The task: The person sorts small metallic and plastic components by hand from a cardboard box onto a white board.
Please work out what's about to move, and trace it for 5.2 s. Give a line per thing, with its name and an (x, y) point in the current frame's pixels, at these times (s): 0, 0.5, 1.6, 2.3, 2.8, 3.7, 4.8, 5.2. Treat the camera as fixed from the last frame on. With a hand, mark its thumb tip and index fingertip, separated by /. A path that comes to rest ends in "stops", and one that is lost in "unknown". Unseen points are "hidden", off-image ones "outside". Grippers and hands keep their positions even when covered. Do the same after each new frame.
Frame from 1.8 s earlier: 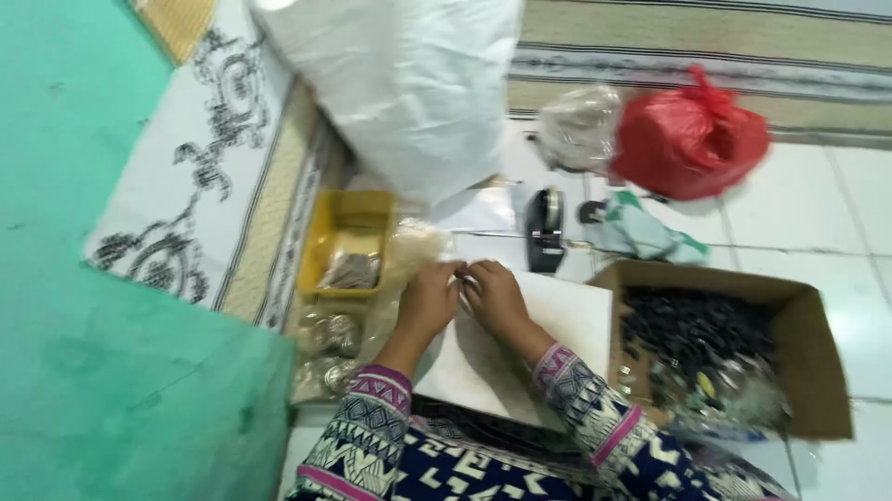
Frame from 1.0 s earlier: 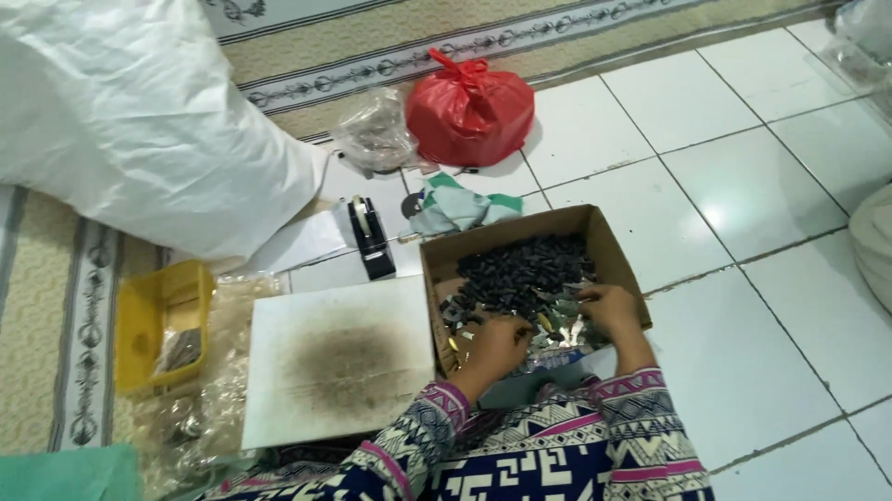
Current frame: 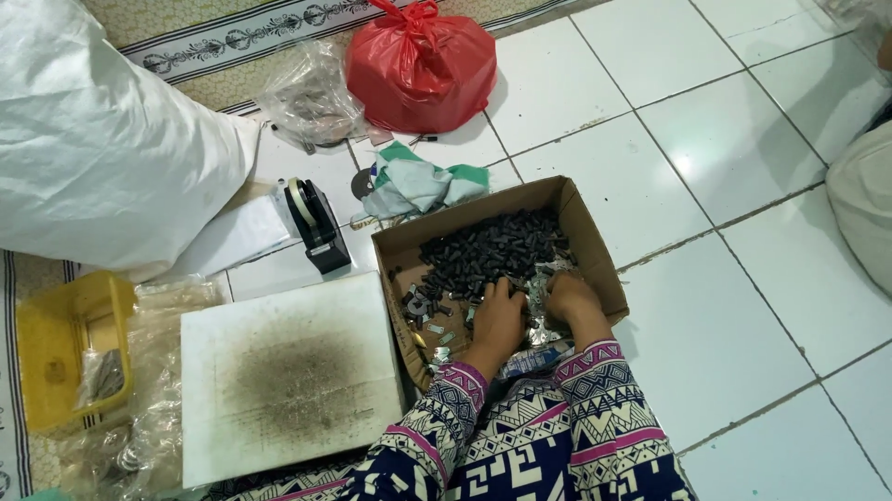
bunch of flat silver metal pieces: hidden (537, 311) (460, 300) (317, 374) (310, 377) (299, 371) stops
left hand: (515, 315)/(518, 307) (529, 322)/(531, 304) (446, 310)/(442, 292) (305, 396)/(294, 367) (265, 395)/(266, 373) (515, 317)/(524, 307) (524, 311)/(520, 307) (512, 291)/(509, 286)
right hand: (551, 312)/(551, 292) (546, 320)/(543, 305) (466, 300)/(466, 281) (313, 389)/(317, 372) (334, 379)/(320, 361) (557, 307)/(556, 284) (543, 297)/(542, 299) (542, 276)/(545, 269)

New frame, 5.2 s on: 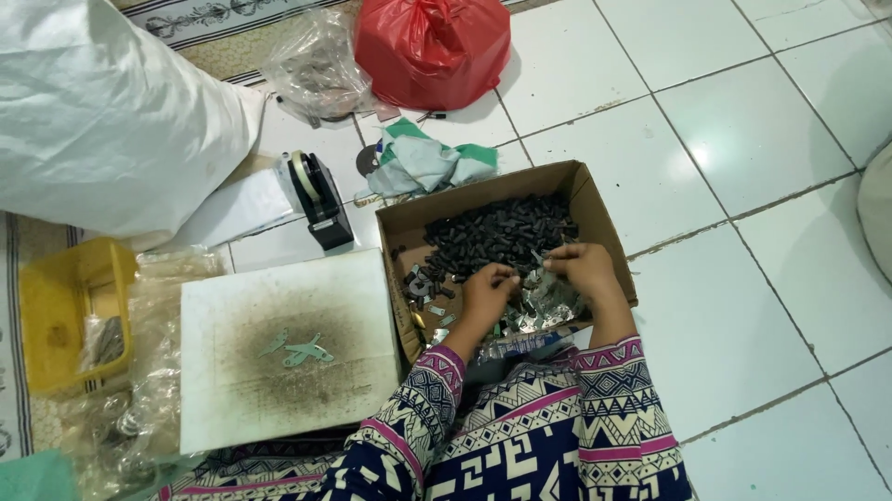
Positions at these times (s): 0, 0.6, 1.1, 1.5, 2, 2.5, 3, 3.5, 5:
bunch of flat silver metal pieces: (534, 276) (402, 299) (304, 364) (295, 373) hidden hidden hidden hidden hidden
bunch of flat silver metal pieces: hidden hidden hidden hidden hidden hidden hidden (528, 299) (548, 263)
left hand: (516, 280)/(513, 275) (398, 321)/(384, 293) (306, 382)/(293, 361) (263, 376)/(262, 358) (357, 347)/(362, 327) (520, 309)/(526, 299) (516, 309)/(515, 298) (517, 310)/(519, 300) (542, 278)/(530, 269)
right hand: (548, 266)/(551, 259) (417, 304)/(419, 276) (313, 378)/(320, 345) (321, 376)/(315, 343) (466, 316)/(463, 289) (546, 291)/(552, 282) (541, 290)/(548, 286) (539, 288)/(551, 289) (560, 268)/(564, 262)

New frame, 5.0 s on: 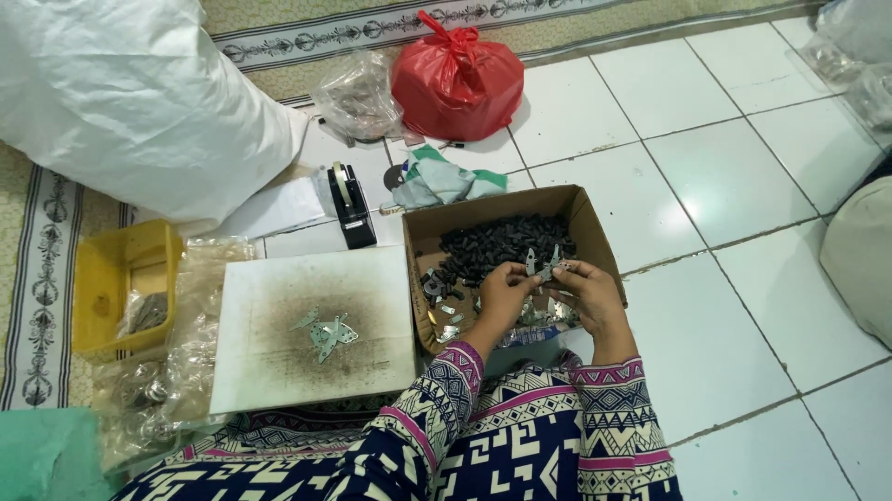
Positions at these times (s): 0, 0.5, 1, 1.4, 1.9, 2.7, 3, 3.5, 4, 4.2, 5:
bunch of flat silver metal pieces: (542, 267) (456, 277) (330, 337) (329, 337) hidden hidden hidden hidden hidden hidden hidden
bunch of flat silver metal pieces: hidden hidden hidden hidden hidden hidden hidden hidden hidden (534, 300) (539, 282)
left hand: (536, 280)/(526, 274) (451, 292)/(439, 279) (321, 350)/(315, 335) (296, 338)/(300, 330) (371, 326)/(375, 310) (524, 311)/(519, 303) (526, 312)/(513, 300) (529, 313)/(523, 301) (528, 314)/(525, 304) (528, 315)/(525, 304) (530, 281)/(527, 275)
right hand: (553, 271)/(557, 267) (466, 281)/(471, 271) (341, 342)/(349, 333) (344, 348)/(351, 317) (494, 276)/(501, 252) (533, 286)/(534, 274) (544, 273)/(540, 271) (553, 284)/(560, 288) (547, 295)/(553, 295) (546, 297)/(552, 296) (550, 283)/(553, 278)

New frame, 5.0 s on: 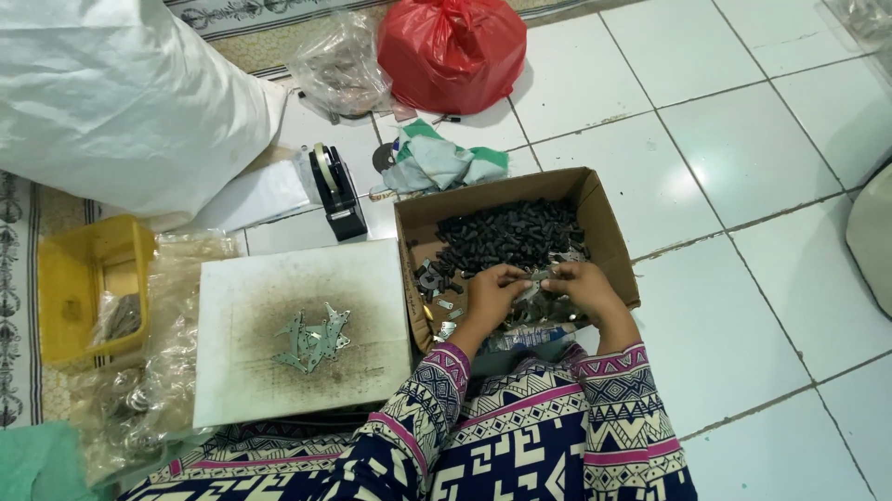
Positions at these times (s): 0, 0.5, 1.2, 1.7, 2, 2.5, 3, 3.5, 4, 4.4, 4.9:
bunch of flat silver metal pieces: (535, 284) (550, 285) (559, 279) (423, 319) (332, 351) (310, 353) hidden hidden hidden hidden hidden
left hand: (525, 284)/(522, 276) (545, 293)/(533, 278) (544, 293)/(528, 279) (417, 331)/(406, 313) (321, 365)/(313, 344) (286, 358)/(292, 341) (275, 352)/(279, 330) (494, 325)/(502, 310) (516, 316)/(513, 311) (512, 319)/(511, 311) (510, 313)/(511, 300)
right hand: (547, 286)/(550, 279) (561, 279)/(564, 277) (587, 270)/(588, 261) (435, 313)/(437, 293) (339, 348)/(346, 327) (318, 359)/(327, 324) (424, 310)/(424, 280) (563, 311)/(557, 297) (545, 303)/(535, 295) (538, 314)/(534, 293) (537, 318)/(530, 307)

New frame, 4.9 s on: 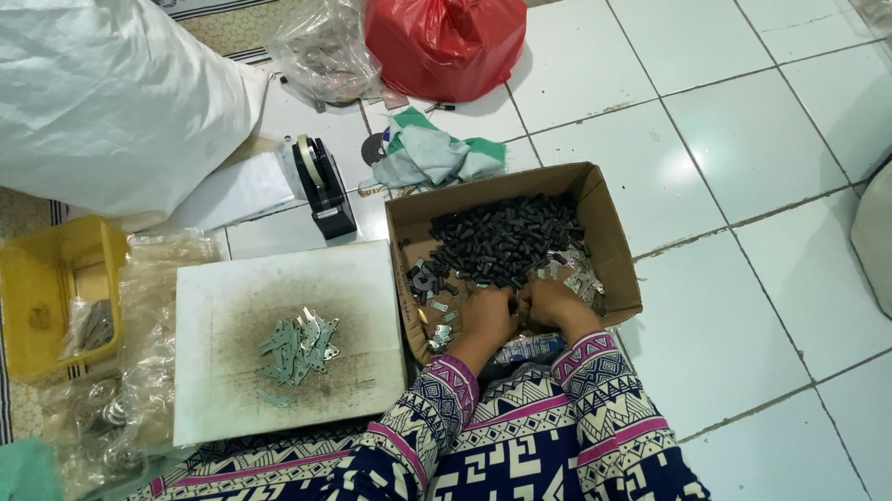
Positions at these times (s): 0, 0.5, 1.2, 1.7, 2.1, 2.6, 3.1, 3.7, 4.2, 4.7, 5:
bunch of flat silver metal pieces: (519, 303) (520, 291) (506, 287) (356, 363) (300, 373) hidden hidden hidden hidden hidden hidden
left hand: (508, 315)/(509, 301) (511, 281)/(508, 278) (507, 279)/(492, 270) (339, 367)/(336, 348) (288, 382)/(278, 365) (258, 376)/(260, 357) (438, 343)/(438, 323) (528, 329)/(526, 310) (529, 322)/(534, 315) (532, 322)/(536, 321) (535, 330)/(533, 326)
right hand: (536, 321)/(529, 308) (532, 302)/(529, 286) (514, 287)/(517, 271) (367, 382)/(372, 336) (306, 386)/(303, 349) (360, 352)/(347, 325) (582, 303)/(582, 284) (557, 291)/(556, 275) (593, 300)/(594, 299) (575, 326)/(576, 316) (565, 327)/(562, 317)

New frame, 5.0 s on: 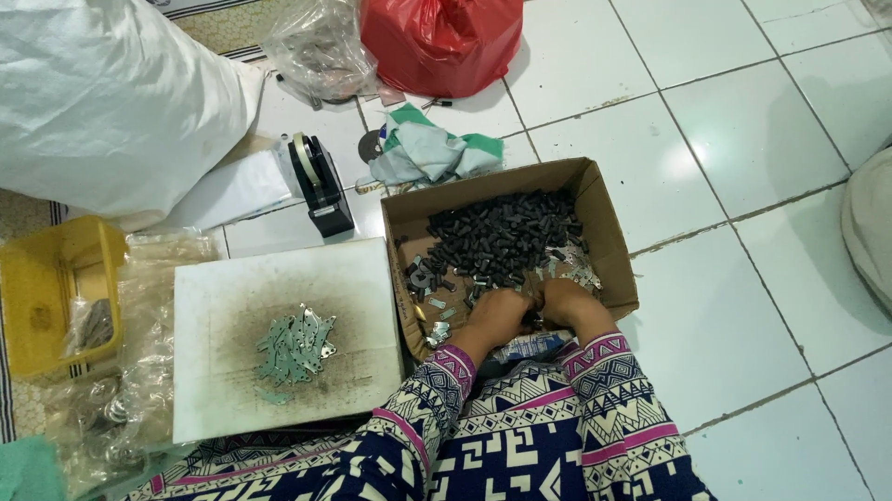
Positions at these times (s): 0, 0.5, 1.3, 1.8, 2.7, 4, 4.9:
bunch of flat silver metal pieces: (535, 306) (527, 297) (479, 303) (342, 361) (326, 350) hidden hidden
left hand: (520, 320)/(518, 316) (522, 302)/(522, 294) (461, 302)/(454, 290) (319, 366)/(321, 347) (323, 357)/(314, 348) (348, 331)/(345, 323) (493, 293)/(495, 277)
right hand: (551, 317)/(548, 306) (533, 302)/(530, 294) (493, 319)/(490, 286) (363, 389)/(350, 342) (331, 378)/(322, 334) (352, 347)/(353, 322) (581, 285)/(577, 270)

